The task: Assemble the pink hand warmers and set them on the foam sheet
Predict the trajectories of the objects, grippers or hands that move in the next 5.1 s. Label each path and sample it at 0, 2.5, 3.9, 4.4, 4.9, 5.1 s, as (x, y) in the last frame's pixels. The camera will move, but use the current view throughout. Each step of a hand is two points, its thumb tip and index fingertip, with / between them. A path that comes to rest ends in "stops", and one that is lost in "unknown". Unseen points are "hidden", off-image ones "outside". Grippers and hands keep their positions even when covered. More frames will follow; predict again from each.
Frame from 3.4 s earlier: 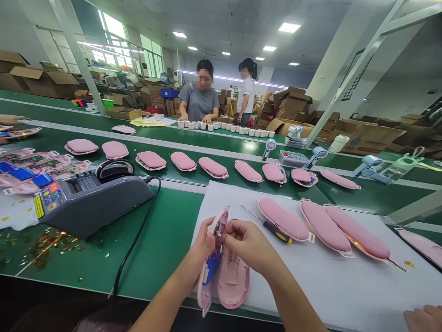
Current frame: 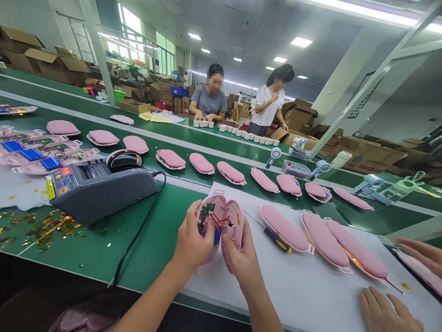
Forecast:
pink hand warmer: (220, 226) (212, 239) hidden (226, 250) (214, 273) (203, 293)
left hand: (207, 222)/(202, 203) (212, 230)/(220, 207) unknown

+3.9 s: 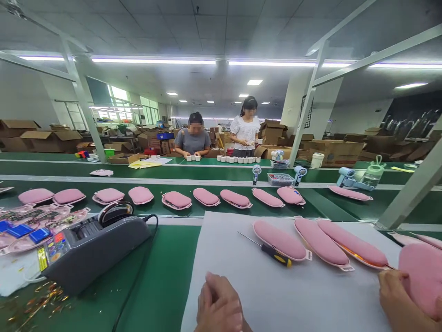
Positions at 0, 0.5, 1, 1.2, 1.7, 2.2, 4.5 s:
pink hand warmer: hidden (205, 272) (190, 296) (183, 319) (213, 274) (213, 269) (202, 193)
pink hand warmer: (177, 200) (177, 200) (177, 200) (177, 200) (177, 200) (177, 200) (207, 225)

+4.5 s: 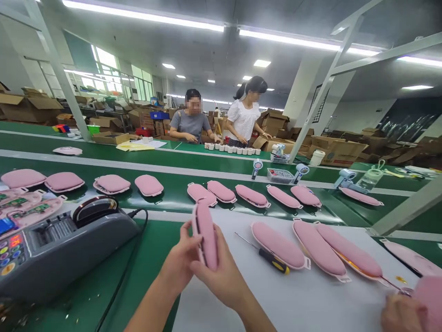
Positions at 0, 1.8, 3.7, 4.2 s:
pink hand warmer: (205, 235) (219, 295) (225, 295) (228, 300)
left hand: (202, 234)/(197, 223) (205, 288)/(215, 257) unknown

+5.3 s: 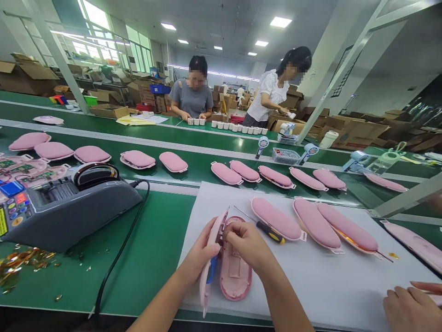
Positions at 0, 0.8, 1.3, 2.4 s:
pink hand warmer: (224, 259) (219, 253) (219, 239) (213, 240)
right hand: (229, 238)/(229, 244) (234, 237)/(239, 220) (228, 230)/(245, 207) (223, 240)/(221, 221)

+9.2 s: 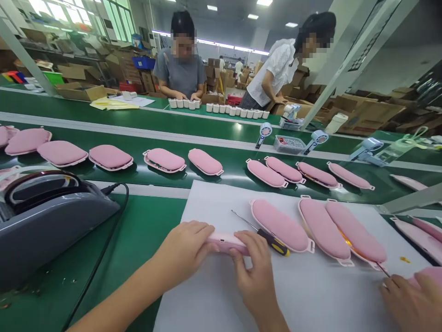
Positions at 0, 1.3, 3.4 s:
pink hand warmer: (222, 243) (215, 240) (180, 157)
pink hand warmer: (205, 162) (205, 162) (221, 198)
left hand: (213, 239)/(215, 238) (208, 241)/(212, 234) (218, 184)/(210, 177)
right hand: (237, 248)/(236, 237) (222, 244)/(223, 234) (206, 230)/(224, 189)

